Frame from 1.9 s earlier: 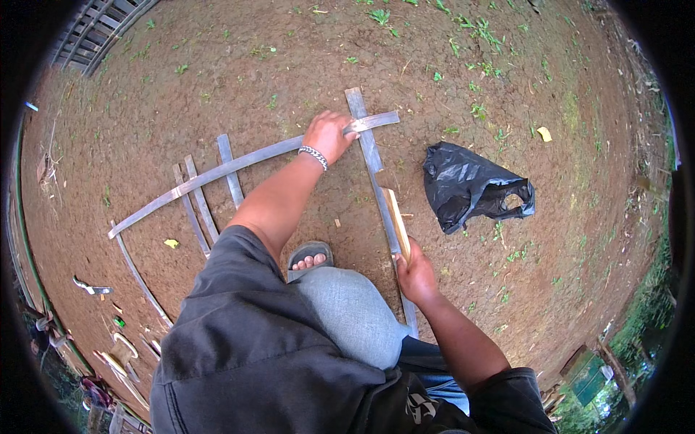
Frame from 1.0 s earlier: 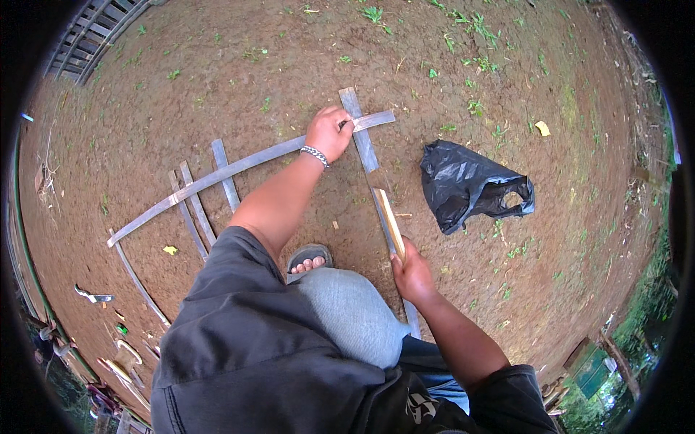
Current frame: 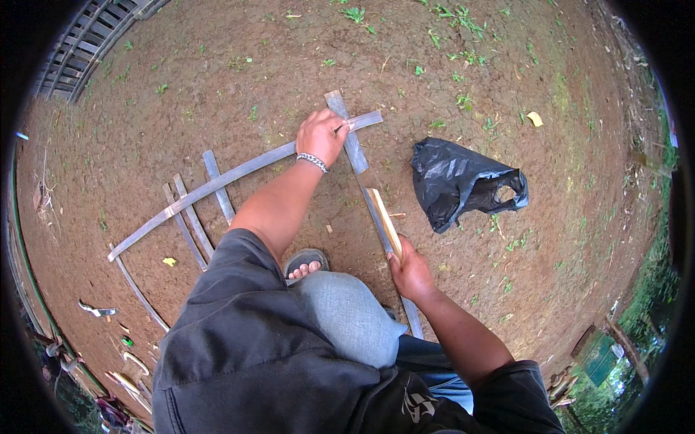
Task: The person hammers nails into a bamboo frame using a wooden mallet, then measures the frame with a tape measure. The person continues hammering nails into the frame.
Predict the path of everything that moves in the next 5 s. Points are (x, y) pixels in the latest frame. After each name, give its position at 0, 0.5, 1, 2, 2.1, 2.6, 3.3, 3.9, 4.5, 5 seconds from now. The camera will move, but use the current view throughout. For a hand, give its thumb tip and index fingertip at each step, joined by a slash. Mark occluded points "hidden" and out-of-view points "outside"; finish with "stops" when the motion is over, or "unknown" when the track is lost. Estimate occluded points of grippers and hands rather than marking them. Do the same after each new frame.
wooden-handled hatchet: (383, 217) (382, 191) (376, 163) (377, 158) (379, 158) (384, 186) stops
left hand: (346, 127)/(342, 125) (347, 131)/(344, 129) (348, 130)/(345, 128) (348, 132)/(344, 128) (348, 132)/(344, 128) (342, 138)/(337, 123) (338, 140)/(335, 125) stops
right hand: (391, 256)/(396, 236) (384, 229)/(391, 210) (381, 204)/(390, 185) (383, 198)/(392, 179) (384, 198)/(393, 179) (388, 227)/(397, 207) stops

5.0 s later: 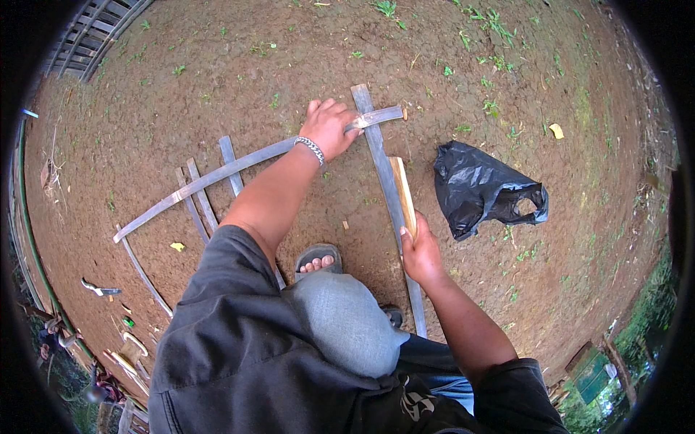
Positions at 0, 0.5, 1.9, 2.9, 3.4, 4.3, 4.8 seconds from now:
wooden-handled hatchet: (402, 191) (400, 190) (398, 178) (391, 146) (402, 157) (407, 224) (405, 218)
left hand: (357, 132)/(355, 118) (355, 130)/(355, 115) (357, 130)/(357, 118) (355, 131)/(358, 117) (356, 131)/(359, 117) (364, 126)/(366, 114) (366, 120)/(364, 119)
right hand: (403, 230)/(412, 210) (402, 230)/(411, 210) (400, 219)/(409, 198) (402, 193)/(410, 170) (405, 193)/(412, 172) (408, 261)/(414, 241) (404, 257)/(413, 235)

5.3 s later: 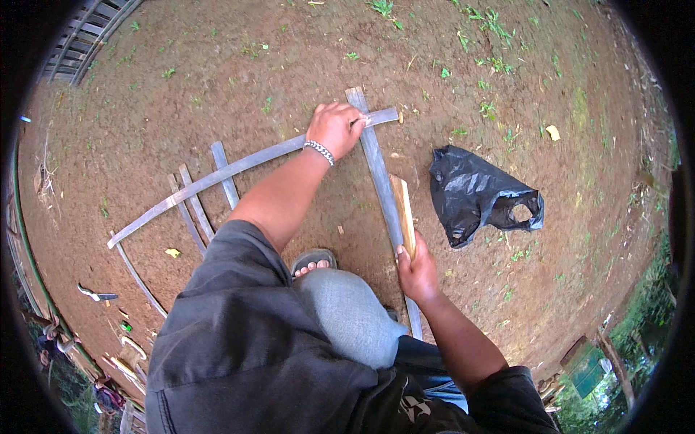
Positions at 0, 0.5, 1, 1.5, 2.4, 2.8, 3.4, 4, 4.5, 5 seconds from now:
wooden-handled hatchet: (403, 208) (418, 212) (396, 181) (386, 162) (420, 159) (412, 172) (392, 155) (398, 155) (402, 177) (418, 206)
left hand: (362, 123)/(359, 121) (349, 126)/(355, 113) (347, 129)/(344, 123) stops
right hand: (402, 249)/(410, 227) (411, 254)/(421, 236) (395, 220)/(407, 200) (392, 200)/(403, 179) (396, 196)/(409, 177) (404, 210)/(416, 189) (384, 194)/(396, 181) (389, 197)/(403, 181) (412, 214)/(418, 196) (466, 187)/(457, 176)

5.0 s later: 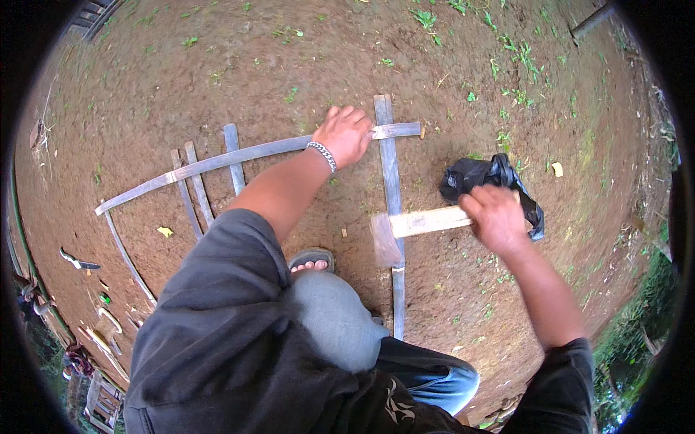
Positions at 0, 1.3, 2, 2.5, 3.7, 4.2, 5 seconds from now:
wooden-handled hatchet: (426, 222) (432, 155) (432, 122) (435, 177) (464, 151) (423, 166) (410, 158)
right hand: (474, 212)/(468, 201) (472, 123)/(468, 122) (479, 119)/(476, 116) (473, 146)/(471, 146) (430, 194)/(448, 177) (408, 203)/(427, 185) (403, 199)/(417, 183)

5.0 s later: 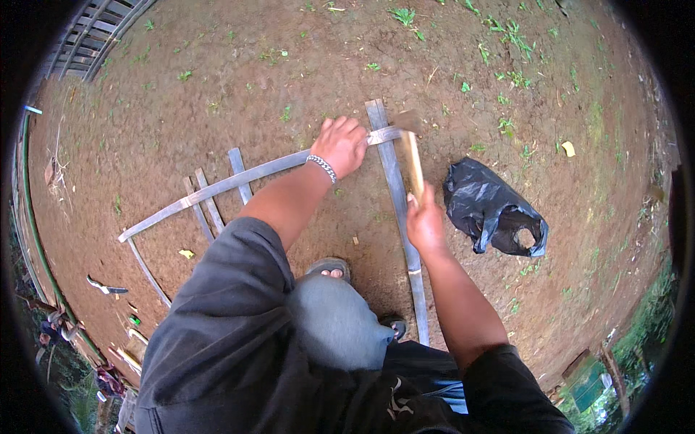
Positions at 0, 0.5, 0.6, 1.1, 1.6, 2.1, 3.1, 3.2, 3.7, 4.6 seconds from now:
wooden-handled hatchet: (412, 158) (404, 161) (417, 156) (417, 156) (445, 230) (429, 262) (418, 263) (415, 263) (417, 265) (413, 272)
black plastic bag: (491, 206) (491, 206) (491, 206) (491, 206) (491, 206) (491, 206) (491, 206) (491, 206) (502, 207) (469, 182)
left hand: (363, 141)/(361, 138) (361, 140)/(360, 137) (361, 140)/(360, 137) (361, 137)/(361, 135) (372, 132)/(362, 126) (382, 126)/(376, 125) (371, 130)/(359, 131) (373, 137)/(362, 130) (503, 205)/(503, 195) (469, 190)/(460, 184)
right hand: (410, 201)/(423, 183) (407, 198)/(418, 182) (411, 196)/(423, 181) (412, 195)/(425, 182) (438, 272)/(447, 260) (421, 303)/(427, 294) (411, 301)/(416, 292) (411, 302)/(417, 292) (409, 304)/(415, 294) (405, 313)/(412, 301)

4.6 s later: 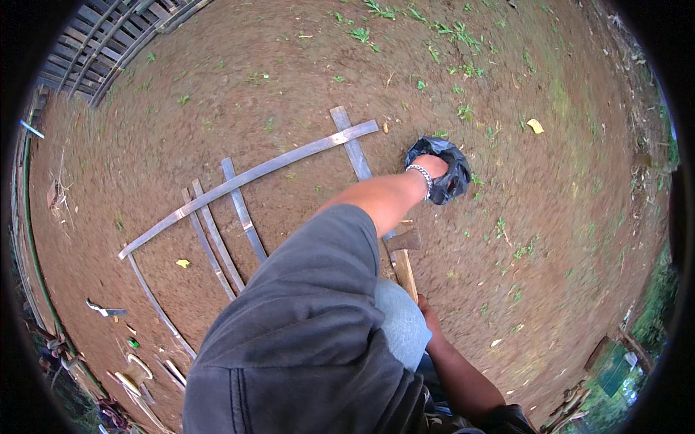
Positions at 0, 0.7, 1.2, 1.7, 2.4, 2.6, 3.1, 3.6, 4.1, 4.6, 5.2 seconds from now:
wooden-handled hatchet: (403, 268) (398, 264) (393, 257) (390, 234) (386, 241) (391, 242) (393, 243) (387, 236) (391, 211) (391, 205) (392, 200)
small metal nail: hidden (452, 173) (350, 130) (339, 128) (336, 131) (336, 126) (346, 129) (349, 135) (353, 136) (353, 136) (346, 133)
left hand: (444, 180)/(436, 177) (449, 175)/(452, 172) (349, 133)/(349, 130) (342, 129)/(338, 130) (342, 132)/(337, 134) (341, 128)/(340, 126) (348, 130)/(347, 127) (349, 137)/(347, 131) (350, 139)/(348, 131) (351, 140)/(349, 133) (345, 135)/(342, 131)
right hand: (401, 309)/(406, 298) (396, 305)/(401, 292) (394, 295)/(400, 284) (388, 275)/(397, 264) (386, 282)/(393, 271) (388, 283)/(395, 272) (391, 282)/(399, 274) (385, 276)/(394, 266) (386, 252)/(395, 243) (389, 247)/(396, 239) (387, 241)/(395, 232)

